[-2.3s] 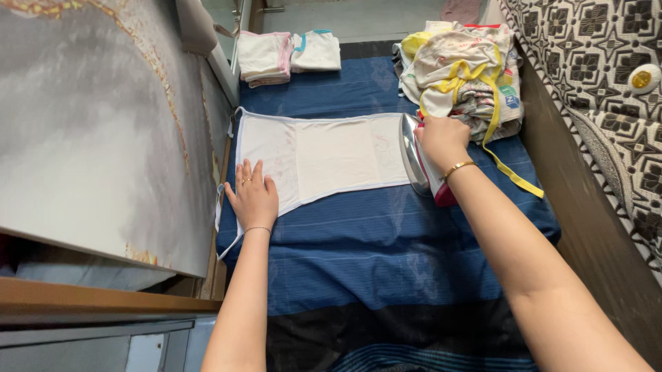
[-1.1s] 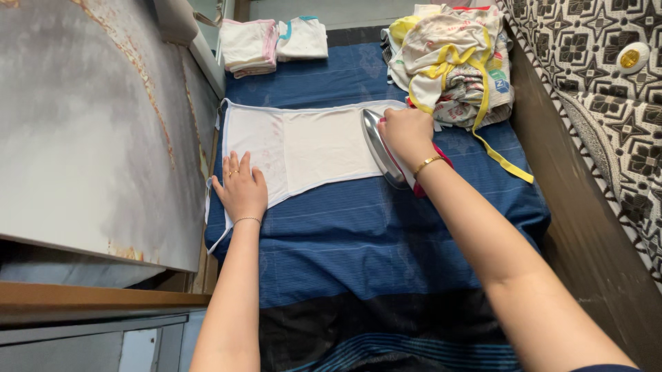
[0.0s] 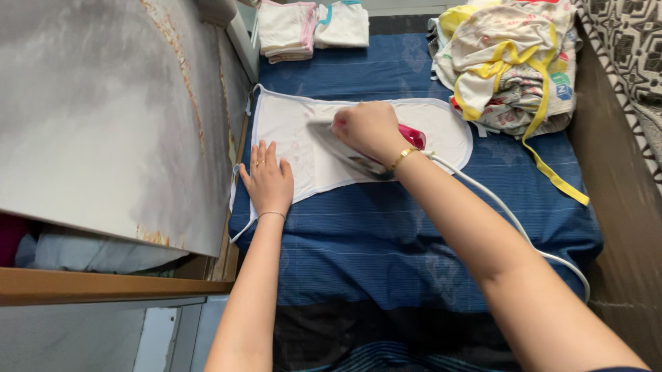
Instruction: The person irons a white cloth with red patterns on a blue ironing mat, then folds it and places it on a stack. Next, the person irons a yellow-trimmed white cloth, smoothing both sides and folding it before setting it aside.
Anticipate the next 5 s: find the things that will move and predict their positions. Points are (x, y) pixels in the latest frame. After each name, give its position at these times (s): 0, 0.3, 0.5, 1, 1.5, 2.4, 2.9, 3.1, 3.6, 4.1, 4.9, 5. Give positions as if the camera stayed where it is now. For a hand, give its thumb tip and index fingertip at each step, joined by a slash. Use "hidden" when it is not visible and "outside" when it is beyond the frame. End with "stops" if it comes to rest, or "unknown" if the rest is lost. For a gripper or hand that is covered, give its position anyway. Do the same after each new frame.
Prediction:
white cloth with red patterns and ties: (336, 157) (320, 171) (320, 178) (340, 180) (306, 117) (299, 117) (329, 180) (336, 185) (335, 173) (336, 171) (344, 144) (349, 142)
pink and white iron: (370, 152) (351, 148) (333, 147) (319, 157) (312, 169) (308, 165) (317, 147) (321, 160) (317, 137) (318, 131) (420, 148) (449, 151)
left hand: (282, 161)/(272, 144) (253, 163)/(239, 151) (254, 165)/(242, 154) (263, 217)/(253, 220) (259, 212)/(260, 226) (256, 216)/(257, 228) (256, 216)/(258, 228) (256, 215)/(259, 227) (259, 213)/(259, 224) (260, 212)/(259, 223) (326, 188)/(315, 164) (325, 188)/(315, 164)
right hand: (333, 129)/(341, 129) (320, 139)/(324, 133) (305, 136)/(310, 132) (300, 155)/(301, 143) (290, 169)/(297, 161) (283, 169)/(297, 158) (287, 137)/(299, 128) (303, 162)/(306, 152) (297, 133)/(298, 128) (298, 126)/(298, 120) (397, 130)/(400, 122) (426, 130)/(429, 123)

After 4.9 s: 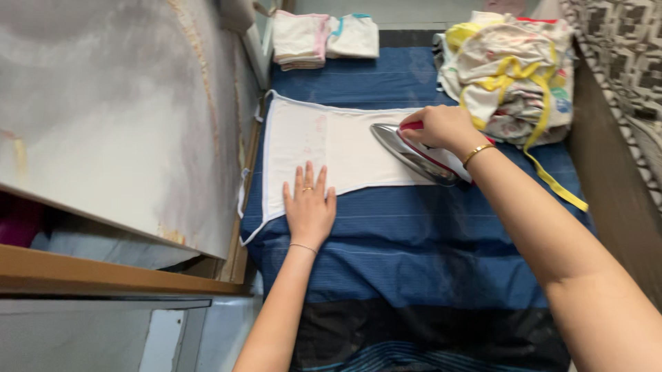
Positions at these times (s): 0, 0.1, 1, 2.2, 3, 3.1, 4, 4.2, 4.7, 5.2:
white cloth with red patterns and ties: (352, 148) (357, 146) (357, 156) (332, 149) (320, 156) (310, 165) (370, 152) (374, 155) (376, 151) (381, 171)
pink and white iron: (426, 153) (453, 157) (567, 203) stops
left hand: (333, 189)/(323, 166) (332, 189)/(322, 166) (462, 186)/(454, 177) (377, 172)/(372, 178) (290, 197)/(269, 193) (294, 196)/(280, 198) (400, 209)/(397, 204) (414, 214)/(411, 210) (420, 214)/(413, 211) (376, 172)/(361, 146)
right hand: (403, 136)/(406, 129) (430, 137)/(433, 131) (486, 170)/(493, 167) (357, 130)/(356, 122) (331, 145)/(330, 134) (306, 147)/(309, 138) (387, 101)/(388, 108) (393, 97)/(393, 105) (393, 95)/(391, 98) (356, 130)/(351, 112)

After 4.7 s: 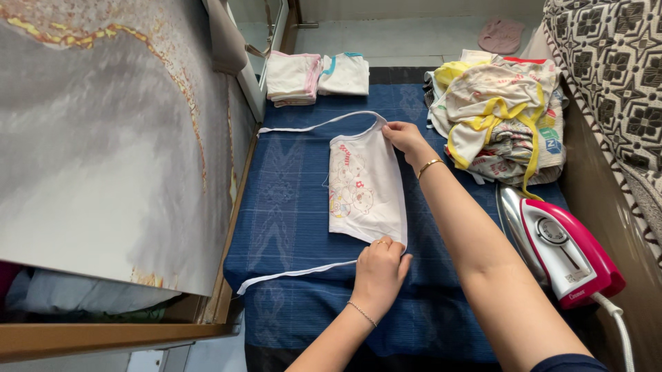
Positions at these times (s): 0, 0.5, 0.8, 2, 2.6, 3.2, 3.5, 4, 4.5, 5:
white cloth with red patterns and ties: (366, 186) (370, 207) (368, 194) (350, 192) (351, 189) (357, 172) (355, 168) (347, 200) (350, 197) (356, 173)
pink and white iron: (559, 245) (559, 245) (559, 245) (385, 196) (391, 204) (379, 215) (377, 207) (380, 193) (378, 185) (397, 195)
left hand: (409, 255)/(401, 251) (365, 209)/(350, 182) (365, 215)/(350, 188) (334, 217)/(323, 227) (330, 223)/(323, 230) (332, 226)/(326, 234) (331, 226)/(326, 234) (331, 227)/(326, 234) (331, 225)/(324, 228) (358, 192)/(348, 169)
right hand: (383, 128)/(382, 130) (345, 166)/(340, 148) (360, 154)/(364, 135) (382, 167)/(384, 147) (391, 177)/(392, 161) (378, 197)/(367, 184) (373, 192)/(362, 180) (374, 173)/(370, 159) (372, 161)/(369, 149) (391, 172)/(393, 159)

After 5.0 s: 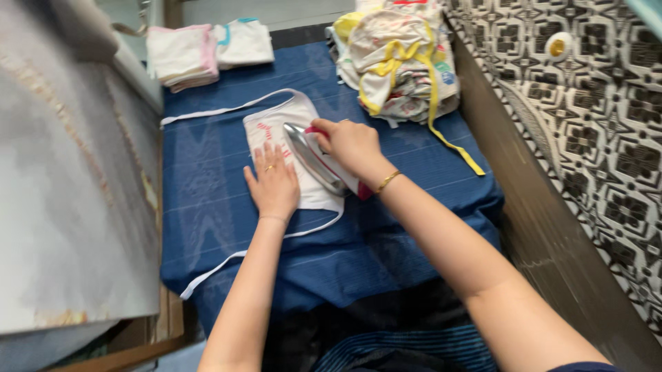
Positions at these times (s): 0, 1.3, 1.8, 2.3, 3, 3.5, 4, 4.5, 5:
white cloth with red patterns and ties: (284, 147) (299, 155) (298, 158) (302, 173) (258, 94) (287, 183) stops
pink and white iron: (325, 160) (359, 139) (408, 162) (427, 175) stops
left hand: (291, 166)/(276, 145) (292, 170)/(277, 148) (285, 182)/(259, 187) (299, 167)/(301, 144) (184, 95)/(189, 81) (251, 234)/(255, 225) (175, 197)/(160, 198) (231, 154)/(233, 142) (238, 187)/(229, 173)
right hand: (316, 138)/(316, 125) (350, 114)/(347, 103) (400, 136)/(400, 123) (377, 169)/(365, 125) (337, 68)/(320, 56) (346, 197)/(330, 183) (324, 127)/(323, 108) (339, 91)/(338, 94) (292, 105)/(290, 104)

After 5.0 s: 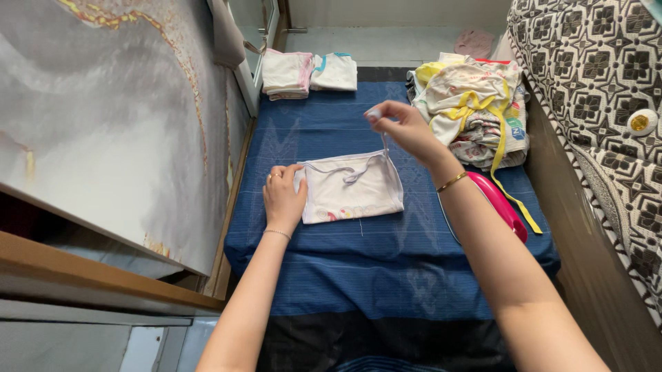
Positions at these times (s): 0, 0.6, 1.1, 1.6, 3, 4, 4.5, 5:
white cloth with red patterns and ties: (352, 187) (348, 186) (342, 185) (339, 183) (338, 179) (344, 180) (346, 184) (352, 182)
pink and white iron: (484, 207) (473, 204) (404, 226) (390, 202) (367, 231) (462, 200) (456, 197) (456, 199)
left hand: (305, 182)/(301, 169) (292, 164)/(287, 169) (295, 165)/(286, 170) (285, 162)/(282, 167) (292, 170)/(277, 164) (360, 173)/(359, 166) (299, 188)/(274, 185) (325, 181)/(301, 163)
right hand: (371, 123)/(369, 122) (470, 193)/(480, 169) (403, 206)/(399, 187) (387, 179)/(386, 163) (369, 220)/(358, 200) (460, 179)/(461, 164) stops

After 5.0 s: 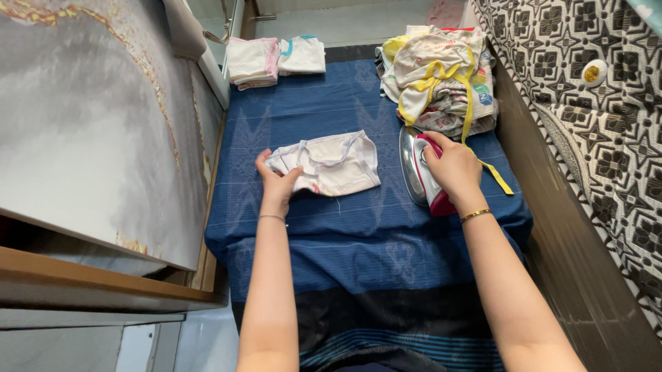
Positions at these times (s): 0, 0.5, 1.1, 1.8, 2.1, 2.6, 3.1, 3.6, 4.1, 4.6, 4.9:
white cloth with red patterns and ties: (326, 165) (330, 171) (329, 163) (338, 165) (317, 167) (320, 168) (311, 171) (322, 156) (325, 171) (337, 167) (330, 166)
pink and white iron: (425, 170) (426, 171) (422, 170) (393, 174) (346, 180) (355, 166) (340, 164) (340, 196) (364, 165) (410, 176) (425, 175)
left hand: (300, 168)/(276, 153) (304, 166)/(282, 127) (371, 179)/(362, 139) (336, 182)/(321, 158) (308, 178)/(292, 154) (324, 186)/(304, 160) (322, 189)/(302, 165) (294, 186)/(275, 172) (320, 185)/(302, 174) (338, 183)/(322, 186) (320, 171)/(319, 162)
right hand: (425, 148)/(426, 134) (424, 148)/(426, 133) (421, 147)/(422, 132) (392, 157)/(390, 138) (342, 163)/(338, 145) (356, 150)/(353, 135) (335, 142)/(339, 124) (337, 181)/(330, 165) (362, 144)/(363, 131) (406, 155)/(406, 139) (373, 165)/(388, 135)

